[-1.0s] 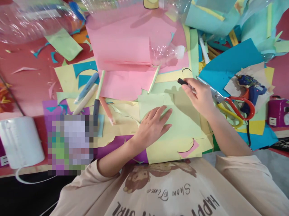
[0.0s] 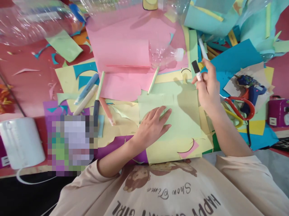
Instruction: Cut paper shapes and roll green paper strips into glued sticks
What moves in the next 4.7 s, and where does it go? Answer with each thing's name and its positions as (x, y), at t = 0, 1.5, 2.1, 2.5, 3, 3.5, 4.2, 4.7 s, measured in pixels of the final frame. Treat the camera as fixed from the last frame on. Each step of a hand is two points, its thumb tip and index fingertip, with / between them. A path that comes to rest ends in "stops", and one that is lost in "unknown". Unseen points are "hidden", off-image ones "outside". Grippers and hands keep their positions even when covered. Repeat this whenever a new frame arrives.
white marker with black tip: (200, 79) (184, 100) (189, 98) (190, 99) (185, 102) (183, 105) (185, 104) (187, 102)
black marker cap: (196, 67) (176, 84) stops
right hand: (199, 78)/(201, 60) (176, 100)/(174, 93) (177, 96)/(178, 93) (177, 97)/(177, 93) (171, 102)/(172, 100) (168, 105)/(171, 105) (170, 103)/(173, 103) (172, 101)/(175, 101)

